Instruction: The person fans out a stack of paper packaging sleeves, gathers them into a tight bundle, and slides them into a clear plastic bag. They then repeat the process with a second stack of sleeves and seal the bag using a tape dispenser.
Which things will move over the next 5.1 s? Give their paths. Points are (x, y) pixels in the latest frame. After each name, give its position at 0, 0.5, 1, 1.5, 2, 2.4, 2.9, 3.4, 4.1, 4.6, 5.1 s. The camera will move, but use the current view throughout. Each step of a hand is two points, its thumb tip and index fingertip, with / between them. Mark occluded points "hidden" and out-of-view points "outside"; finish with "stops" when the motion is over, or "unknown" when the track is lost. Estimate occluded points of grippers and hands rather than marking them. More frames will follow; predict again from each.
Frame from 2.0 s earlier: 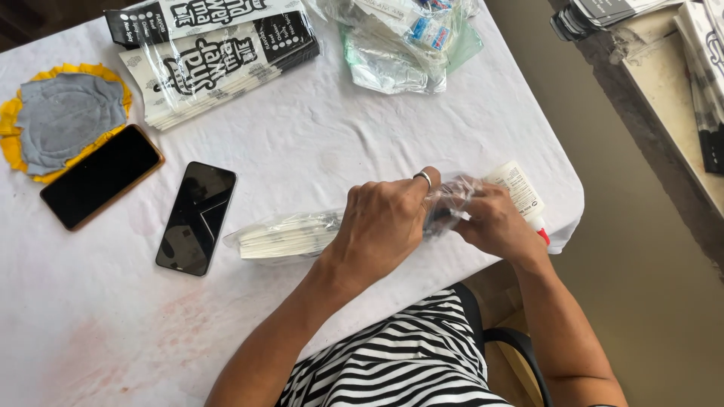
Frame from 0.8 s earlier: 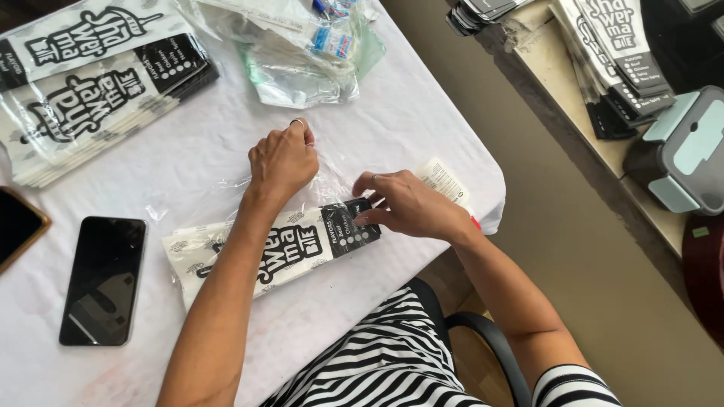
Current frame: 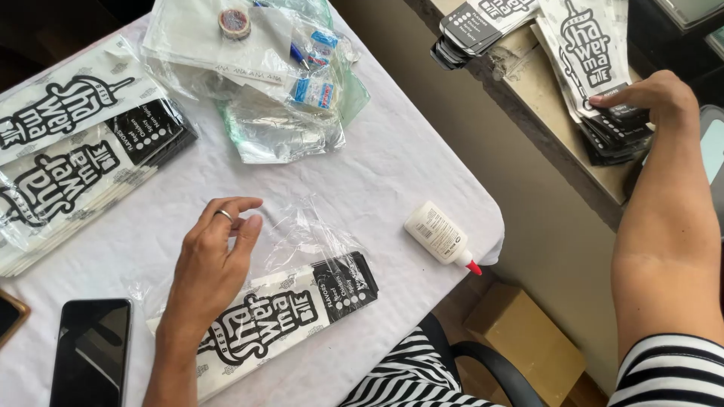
stack of black-and-white paper sleeves: (594, 70) (595, 70) (590, 71) (590, 68) (475, 91) (67, 286) (91, 268) (152, 262) (181, 234) (165, 241) (204, 223)
left hand: (257, 221)/(260, 206) (267, 223)/(263, 203) (250, 238)/(239, 213) (242, 239)/(235, 214) (120, 253)/outside (157, 263)/(32, 220) (180, 257)/(70, 185) (204, 256)/(114, 196) (199, 246)/(116, 190) (209, 252)/(123, 192) (205, 256)/(113, 190)
right hand: (589, 102)/(646, 96) (589, 98)/(650, 100) (581, 96)/(647, 99) (588, 97)/(628, 79) (484, 80)/(521, 20) (258, 217)/(231, 184) (300, 222)/(266, 165) (241, 275)/(223, 163) (363, 163)/(358, 126) (323, 220)/(330, 123) (324, 195)/(326, 130)

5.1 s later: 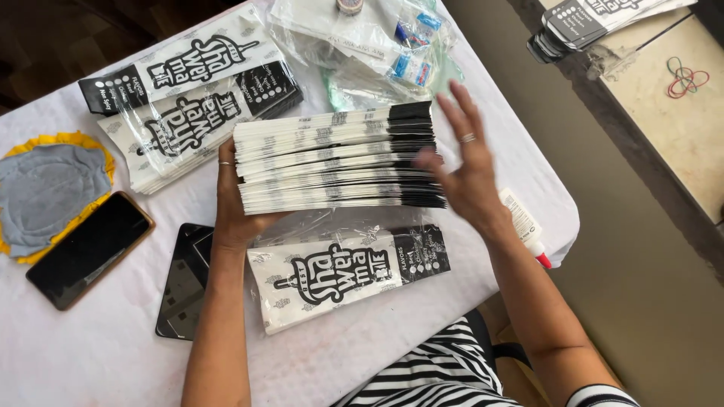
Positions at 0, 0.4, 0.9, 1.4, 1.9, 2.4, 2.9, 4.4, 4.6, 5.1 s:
left hand: (306, 202)/(247, 130) (304, 203)/(251, 133) (304, 202)/(251, 132) (304, 202)/(253, 131) (306, 203)/(255, 133) (306, 204)/(254, 135) (307, 201)/(256, 134) (312, 194)/(264, 133) stops
right hand: (420, 162)/(433, 101) (436, 148)/(441, 143) (435, 155)/(436, 152) (447, 138)/(441, 125) (445, 140)/(441, 128) (442, 147)/(443, 137) (452, 147)/(449, 124) (461, 139)/(446, 110) (476, 136)/(455, 98) (461, 142)/(459, 118)

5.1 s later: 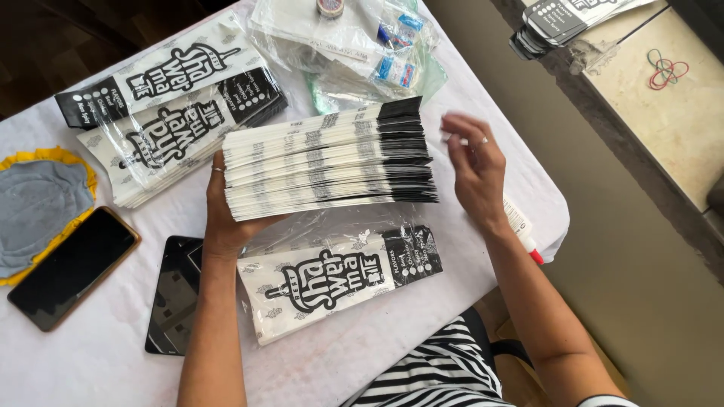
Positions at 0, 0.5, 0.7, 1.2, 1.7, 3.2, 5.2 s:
stack of black-and-white paper sleeves: (328, 158) (329, 159) (329, 158) (328, 158) (329, 160) (327, 166) (324, 99)
left hand: (300, 208)/(247, 145) (301, 212)/(249, 145) (303, 210)/(250, 144) (303, 211)/(252, 144) (303, 209)/(247, 140) (301, 208)/(252, 146) (294, 135)/(273, 135)
right hand: (447, 143)/(443, 119) (444, 153)/(444, 147) (432, 163)/(440, 142) (438, 169)/(442, 140) (437, 164)/(436, 153) (446, 119)/(411, 98) unknown

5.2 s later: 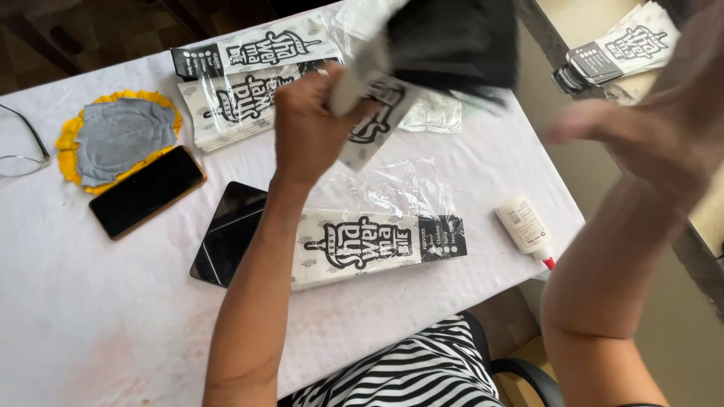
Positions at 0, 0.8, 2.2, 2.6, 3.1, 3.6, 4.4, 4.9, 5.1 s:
stack of black-and-white paper sleeves: (407, 68) (376, 97) (403, 150) (387, 134) (404, 128) (399, 134) (352, 121) (397, 126) (385, 85)
left hand: (377, 92)/(359, 92) (382, 136)/(353, 88) (381, 170)/(374, 148) (377, 152)/(375, 140) (417, 174)/(392, 130) (409, 183)/(385, 135) (338, 123)/(346, 116) (373, 123)/(371, 106) (374, 91)/(363, 69)

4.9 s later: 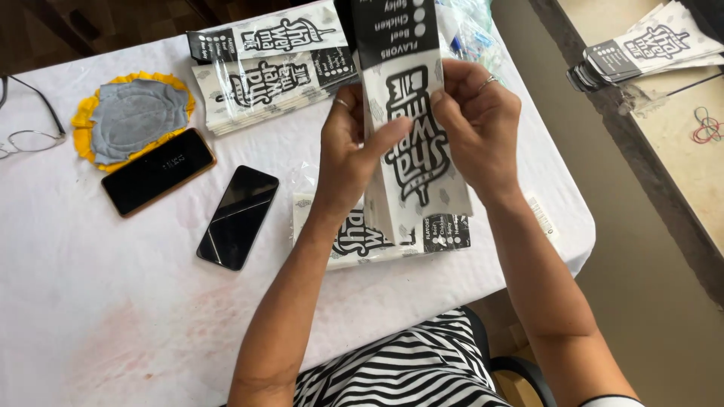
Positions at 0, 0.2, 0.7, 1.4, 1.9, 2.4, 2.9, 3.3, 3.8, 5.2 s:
stack of black-and-white paper sleeves: (409, 113) (400, 71) (378, 84) (386, 78) (385, 85) (345, 109) (398, 121) (394, 131) (394, 129) (472, 132)
left hand: (386, 108)/(384, 92) (389, 76)/(379, 54) (380, 120)/(355, 80) (391, 119)/(359, 71) (392, 100)/(374, 78) (290, 84)/(279, 65) (327, 147)/(305, 106) (344, 166)/(341, 89) (366, 166)/(342, 106) (379, 150)/(365, 124)
right hand: (434, 88)/(430, 71) (425, 70)/(451, 14) (377, 123)/(379, 83) (386, 109)/(380, 97) (388, 108)/(387, 87) (429, 169)/(448, 160) (474, 122)/(477, 99) (463, 134)/(448, 113) (410, 166)/(411, 70) (542, 147)/(557, 117)

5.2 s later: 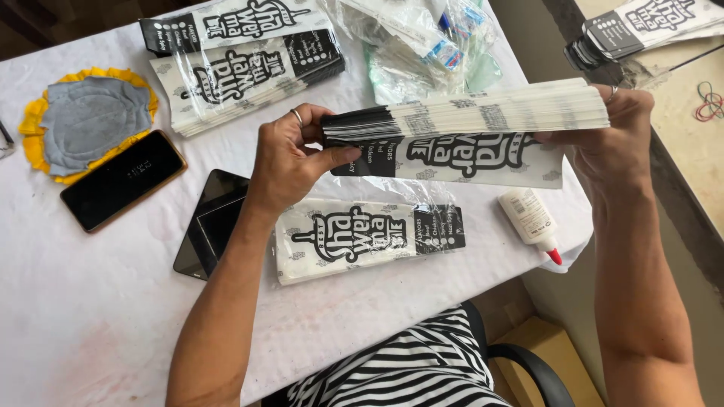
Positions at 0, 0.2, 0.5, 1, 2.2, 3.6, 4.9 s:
stack of black-and-white paper sleeves: (462, 130) (476, 140) (512, 153) (576, 155) (505, 162) (434, 158) (401, 163)
left hand: (359, 155)/(342, 127) (373, 158)/(359, 125) (411, 158)/(402, 129) (451, 153)/(416, 109) (429, 164)/(419, 140) (465, 165)/(444, 146) (460, 177)/(467, 167)
right hand: (538, 142)/(555, 109) (558, 154)/(575, 126) (585, 179)/(593, 131) (629, 178)/(628, 151) (554, 164)/(543, 147) (486, 156)/(478, 121) (450, 159)/(447, 141)

